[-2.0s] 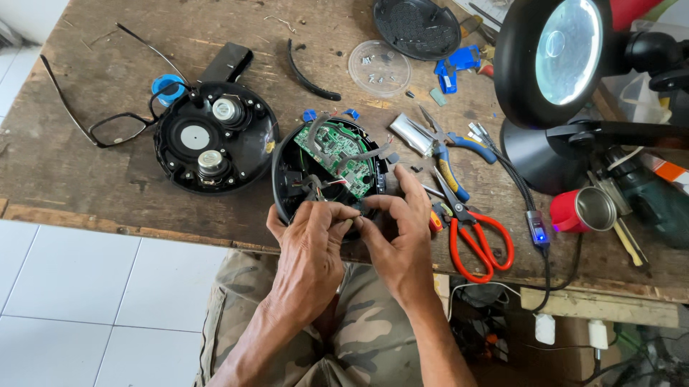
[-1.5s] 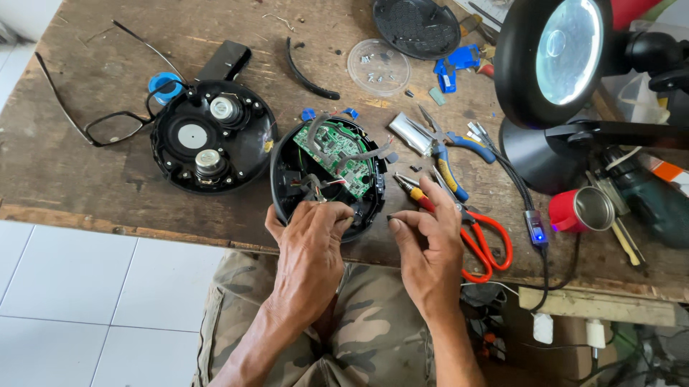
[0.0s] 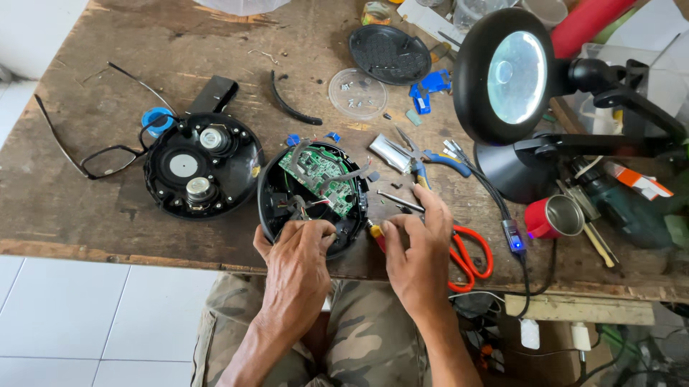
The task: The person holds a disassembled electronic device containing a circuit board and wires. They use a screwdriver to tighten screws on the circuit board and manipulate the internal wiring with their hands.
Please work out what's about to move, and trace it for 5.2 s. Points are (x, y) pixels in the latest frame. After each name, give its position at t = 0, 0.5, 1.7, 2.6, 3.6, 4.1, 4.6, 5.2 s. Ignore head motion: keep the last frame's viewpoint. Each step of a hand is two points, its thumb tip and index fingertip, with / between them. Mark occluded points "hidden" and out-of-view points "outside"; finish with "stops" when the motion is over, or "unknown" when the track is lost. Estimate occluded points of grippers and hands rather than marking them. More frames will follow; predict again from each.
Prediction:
left hand: (323, 238)/(334, 239) (324, 236)/(333, 236) (327, 235)/(332, 236) (331, 233)/(335, 236) (330, 263)/(330, 229) (329, 266)/(330, 226) (329, 260)/(332, 227) (333, 265)/(335, 227)
right hand: (389, 222)/(390, 226) (400, 222)/(400, 223) (359, 238)/(377, 210) (378, 232)/(373, 222) (346, 233)/(344, 237) (345, 235)/(352, 245) (340, 238)/(345, 242) (356, 228)/(354, 233)

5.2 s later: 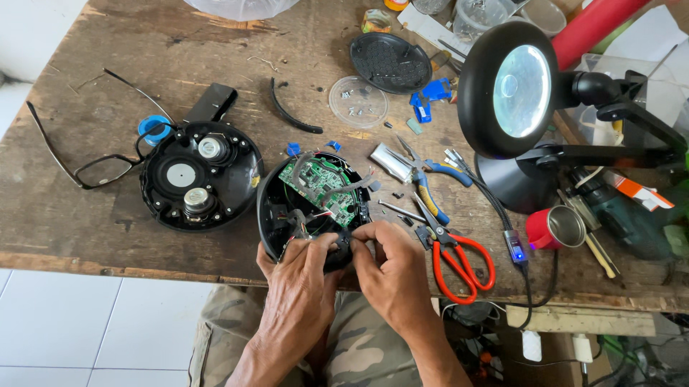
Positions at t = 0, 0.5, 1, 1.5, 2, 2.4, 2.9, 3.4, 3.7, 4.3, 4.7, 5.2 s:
right hand: (358, 242)/(356, 246) (362, 244)/(349, 234) (346, 246)/(348, 249) (344, 248)/(349, 251) (342, 248)/(349, 257) (336, 247)/(348, 258) (341, 246)/(346, 257) (340, 250)/(343, 255) (349, 253)/(343, 249) (342, 251)/(340, 254) (341, 254)/(344, 259) (380, 253)/(375, 249)

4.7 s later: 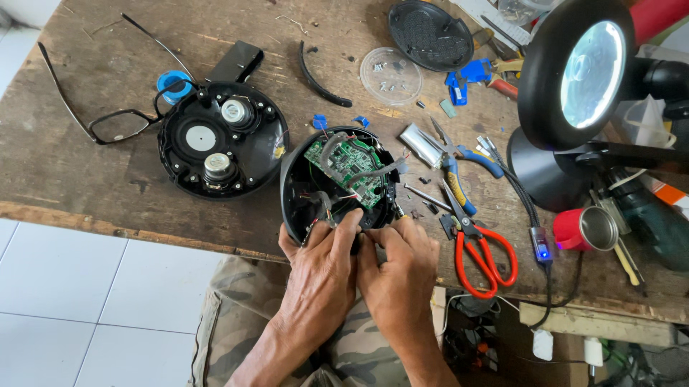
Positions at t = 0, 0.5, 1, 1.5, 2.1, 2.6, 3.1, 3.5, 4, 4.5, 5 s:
left hand: (357, 253)/(357, 212) (359, 257)/(357, 212) (353, 244)/(354, 208) (337, 247)/(355, 214) (341, 254)/(341, 211) (348, 256)/(343, 214) (347, 257)/(343, 215) (349, 258)/(342, 215) (350, 256)/(344, 214) (352, 254)/(346, 212) (351, 258)/(349, 213)
right hand: (364, 236)/(366, 241) (405, 239)/(400, 234) (395, 246)/(393, 238) (373, 251)/(378, 239) (356, 245)/(359, 239) (361, 242)/(363, 241) (362, 245)/(363, 241) (363, 243)/(364, 237) (360, 241)/(364, 240) (359, 239)/(360, 238) (358, 232)/(355, 230)

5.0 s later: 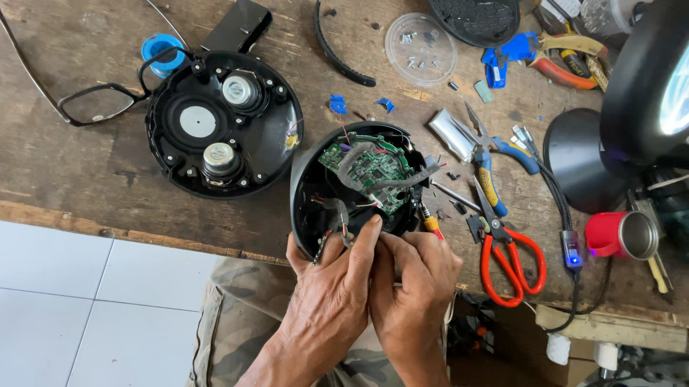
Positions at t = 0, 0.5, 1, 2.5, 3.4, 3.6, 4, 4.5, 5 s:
round black housing with green circuit board: (357, 188) (360, 188) (360, 189) (361, 187) (372, 188) (372, 188) (363, 184) (358, 191) (367, 190)
left hand: (371, 267)/(371, 218) (364, 273)/(376, 216) (367, 267)/(373, 214) (357, 257)/(377, 204) (334, 243)/(301, 206) (338, 225)/(288, 173) (320, 203)/(296, 159) (343, 243)/(301, 170) (356, 236)/(293, 162)
right hand: (382, 241)/(377, 238) (383, 243)/(374, 238) (383, 242)/(376, 236) (445, 259)/(439, 246) (433, 267)/(434, 250) (413, 262)/(417, 240) (419, 254)/(423, 236) (411, 247)/(415, 223) (422, 235)/(424, 213)

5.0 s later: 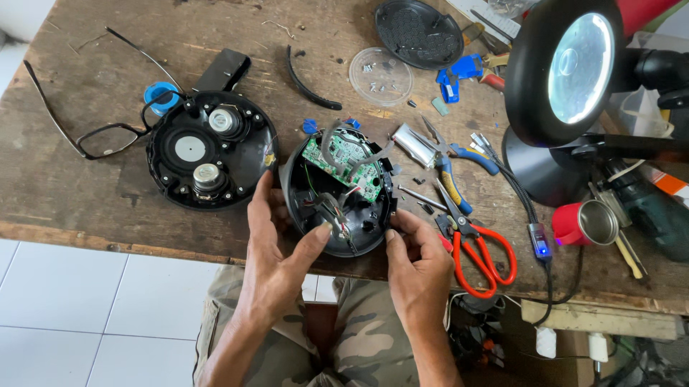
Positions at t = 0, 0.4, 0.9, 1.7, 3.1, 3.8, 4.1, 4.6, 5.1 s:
round black housing with green circuit board: (337, 195) (344, 205) (345, 206) (344, 205) (349, 203) (347, 202) (344, 199) (345, 202) (340, 215)
left hand: (323, 230)/(270, 174) (336, 252)/(298, 183) (338, 258)/(304, 195) (337, 258)/(301, 194) (341, 256)/(306, 190) (336, 252)/(297, 188) (329, 241)/(294, 185) (328, 242)/(291, 183) (319, 266)/(285, 204)
right hand: (392, 233)/(393, 213) (401, 231)/(394, 216) (386, 229)/(384, 222) (385, 227)/(381, 223) (389, 220)/(383, 221) (406, 232)/(401, 218) (416, 236)/(412, 223) (418, 249)/(418, 232) (395, 247)/(401, 217)

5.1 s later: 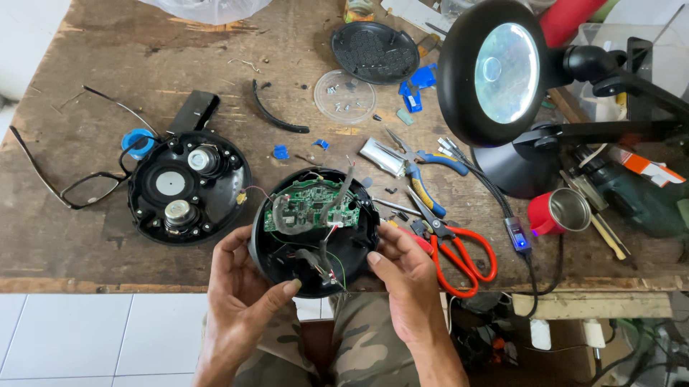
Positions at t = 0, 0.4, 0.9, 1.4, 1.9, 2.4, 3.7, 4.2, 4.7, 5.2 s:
round black housing with green circuit board: (314, 232) (317, 234) (319, 229) (321, 230) (321, 224) (312, 218) stops
left hand: (293, 285)/(257, 228) (291, 284)/(258, 226) (292, 277)/(260, 220) (295, 279)/(265, 221) (302, 275)/(266, 215) (303, 263)/(261, 210) (300, 267)/(264, 209) stops
right hand: (372, 257)/(378, 227) (371, 255)/(370, 226) (370, 248)/(369, 228) (370, 249)/(371, 230) (378, 243)/(378, 221) (400, 224)/(397, 216) (374, 240)/(370, 232) (363, 235)/(358, 233) (362, 236)/(352, 230) (361, 235)/(351, 230)

